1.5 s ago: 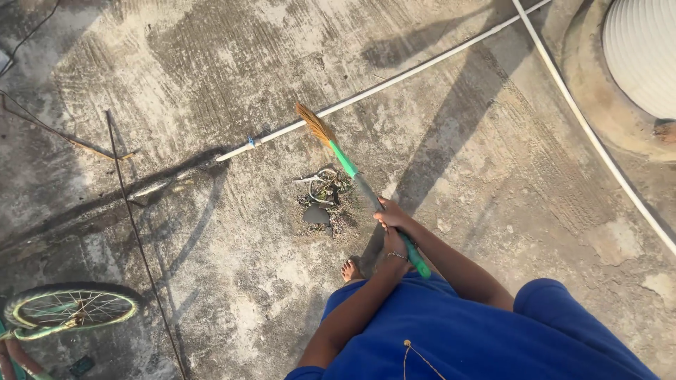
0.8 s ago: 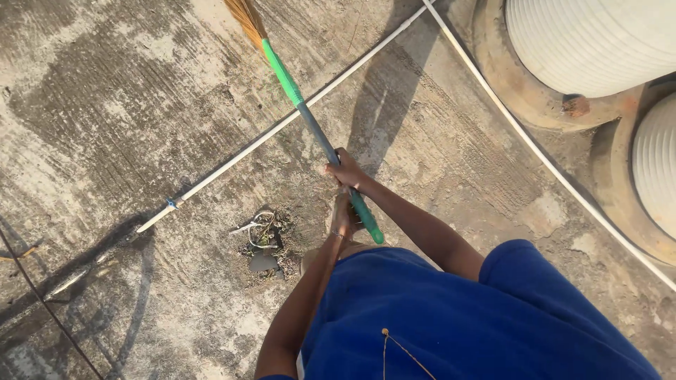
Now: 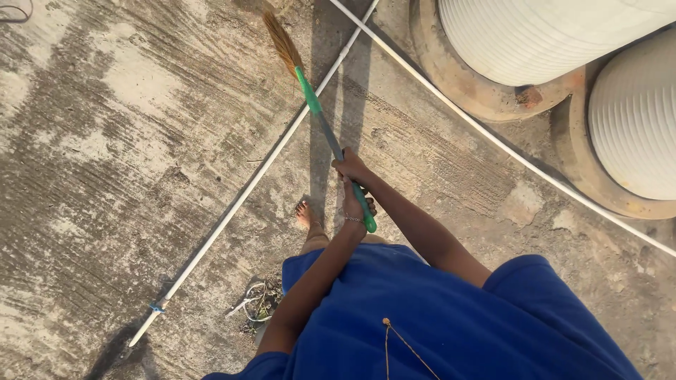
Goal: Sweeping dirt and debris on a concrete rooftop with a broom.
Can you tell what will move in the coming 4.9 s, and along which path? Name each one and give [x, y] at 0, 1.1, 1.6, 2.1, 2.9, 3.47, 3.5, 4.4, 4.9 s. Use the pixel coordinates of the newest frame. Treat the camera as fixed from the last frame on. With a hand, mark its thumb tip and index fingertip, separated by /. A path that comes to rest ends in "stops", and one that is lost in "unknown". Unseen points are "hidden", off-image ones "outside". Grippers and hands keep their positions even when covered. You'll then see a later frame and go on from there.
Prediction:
straw broom with green and grey handle: [318, 113] [328, 29] [343, 1] [351, 22] [360, 13] outside outside [339, 19] [346, 21]
left hand: [342, 176]/[364, 190] [352, 34]/[369, 55] [367, 15]/[370, 37] [377, 20]/[378, 37] [404, 31]/[399, 48] [408, 13]/[410, 36] [407, 11]/[410, 35] [375, 32]/[390, 45] [367, 21]/[381, 37]
right hand: [331, 159]/[340, 156] [345, 63]/[352, 63] [349, 22]/[357, 23] [363, 53]/[368, 51] [387, 40]/[388, 33] [391, 20]/[391, 14] [391, 18]/[391, 12] [370, 40]/[364, 31] [363, 50]/[362, 45]

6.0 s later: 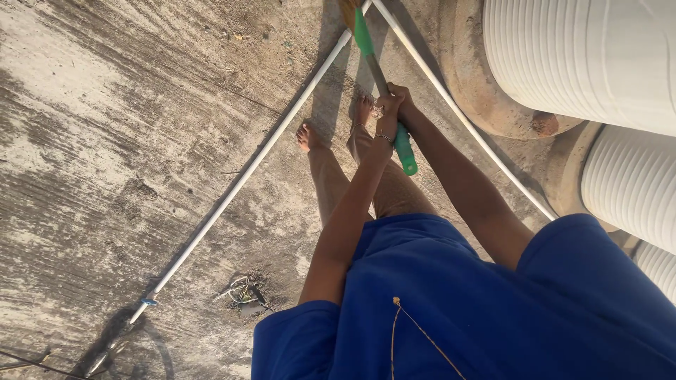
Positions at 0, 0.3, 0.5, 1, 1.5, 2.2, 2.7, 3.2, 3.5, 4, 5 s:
straw broom with green and grey handle: [369, 56] [330, 84] [333, 87] [329, 78] [362, 42] [375, 55] [299, 95] [334, 98] [306, 107] [386, 21] [350, 18]
left hand: [402, 91]/[397, 106] [355, 97]/[371, 109] [389, 107]/[387, 129] [374, 110]/[381, 121] [400, 88]/[408, 107] [413, 88]/[419, 104] [357, 115]/[371, 123] [361, 109]/[380, 120] [338, 114]/[361, 116] [468, 0]/[496, 13] outside
right hand: [372, 112]/[374, 105] [369, 121]/[368, 113] [373, 120]/[370, 111] [355, 101]/[358, 110] [380, 80]/[381, 85] [396, 80]/[397, 87] [343, 124]/[342, 121] [359, 111]/[362, 111] [341, 119]/[344, 119] [442, 21]/[438, 13] outside

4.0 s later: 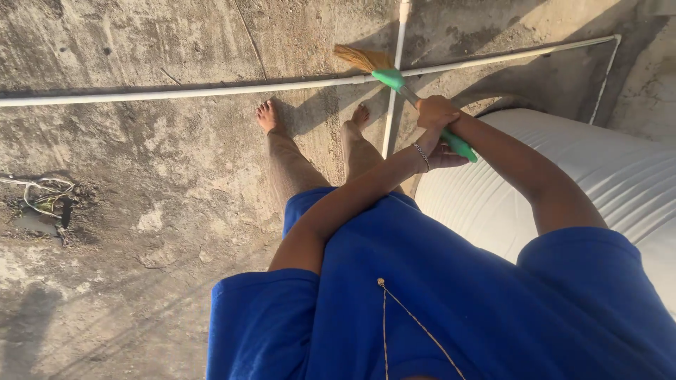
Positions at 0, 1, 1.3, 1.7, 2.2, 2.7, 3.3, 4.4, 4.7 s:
straw broom with green and grey handle: [401, 87] [389, 61] [361, 40] [284, 42] [341, 62] [369, 85] [350, 111] [350, 268] [348, 281]
left hand: [458, 116]/[461, 138] [432, 30]/[452, 30] [379, 26]/[401, 24] [375, 12]/[381, 5] [423, 14]/[419, 9] [436, 69]/[442, 60] [387, 102]/[412, 84] [354, 244]/[354, 226] [338, 259]/[344, 248]
right hand: [424, 120]/[425, 114] [412, 39]/[397, 29] [401, 30]/[388, 20] [349, 35]/[320, 29] [390, 37]/[371, 35] [412, 64]/[392, 60] [360, 76]/[369, 80] [374, 240]/[362, 242] [363, 262]/[362, 259]

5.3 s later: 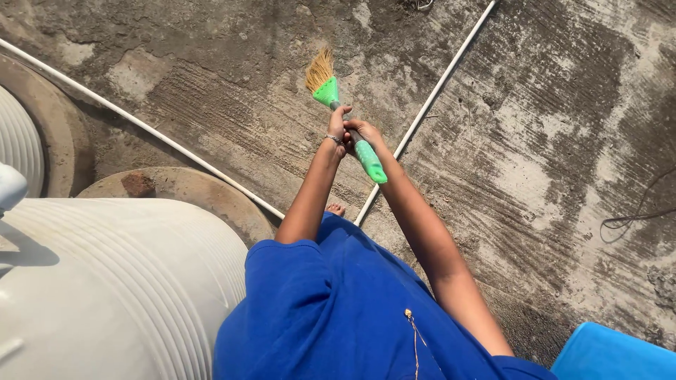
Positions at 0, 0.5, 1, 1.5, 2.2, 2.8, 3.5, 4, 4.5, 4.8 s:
straw broom with green and grey handle: [335, 104] [341, 107] [347, 113] [343, 114] [353, 124] [385, 166] [420, 268] [437, 230] [430, 261] [422, 257]
left hand: [349, 105]/[346, 123] [354, 107]/[349, 125] [353, 113]/[344, 130] [351, 112]/[340, 131] [358, 124]/[349, 139] [394, 174]/[382, 185] [418, 292]/[411, 297] [428, 257]/[430, 273] [417, 272]/[410, 285] [406, 262]/[403, 268]
right hand: [346, 121]/[346, 127] [351, 124]/[350, 129] [350, 130]/[349, 135] [346, 131]/[346, 136] [353, 139]/[353, 143] [386, 186]/[385, 189] [426, 309]/[426, 300] [427, 265]/[431, 259] [438, 303]/[434, 283] [421, 289]/[421, 283]

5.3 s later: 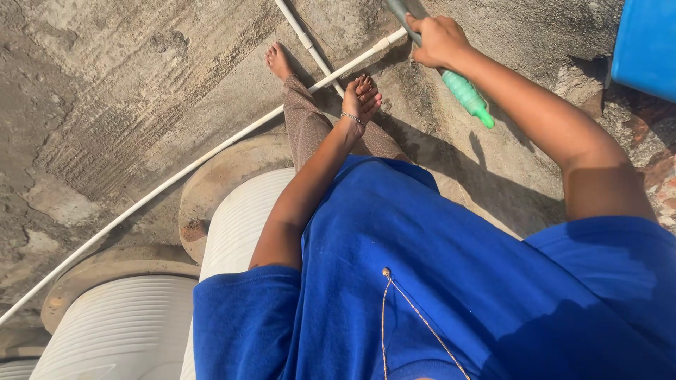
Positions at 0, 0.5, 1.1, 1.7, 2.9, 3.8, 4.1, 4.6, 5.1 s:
straw broom with green and grey handle: [395, 5] [384, 19] [368, 66] [370, 80] outside outside outside outside outside
left hand: [356, 78]/[368, 88] [362, 73]/[373, 81] [374, 85]/[365, 79] [369, 80]/[376, 88] [397, 66]/[416, 75] [342, 30]/[357, 45] [342, 43]/[352, 66] [386, 50]/[400, 69] [380, 49]/[400, 51]
right hand: [421, 53]/[410, 14] [407, 61]/[403, 40] [388, 95]/[385, 89] [397, 108]/[393, 93] [389, 45]/[389, 34] [340, 14]/[348, 18] [348, 53]/[358, 24] [374, 33]/[376, 51] [365, 37]/[353, 14]

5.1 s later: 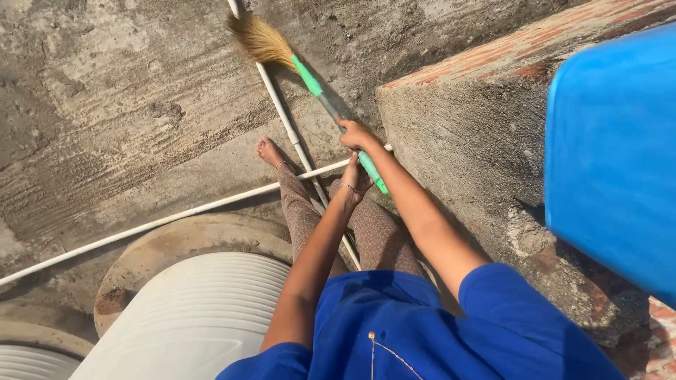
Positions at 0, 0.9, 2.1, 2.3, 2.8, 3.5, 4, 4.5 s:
straw broom with green and grey handle: [320, 94] [290, 59] [312, 116] [340, 86] [304, 77] [274, 27] [252, 32] [259, 21]
left hand: [352, 148]/[373, 154] [315, 136]/[335, 147] [345, 163]/[359, 174] [354, 142]/[364, 150] [330, 131]/[344, 145] [290, 94]/[304, 111] [279, 96]/[297, 115] [294, 87]/[311, 104]
right hand: [342, 137]/[336, 116] [303, 119]/[305, 92] [337, 156]/[328, 134] [350, 130]/[349, 108] [322, 119]/[318, 96] [277, 79]/[277, 53] [268, 75]/[266, 53] [280, 73]/[272, 57]

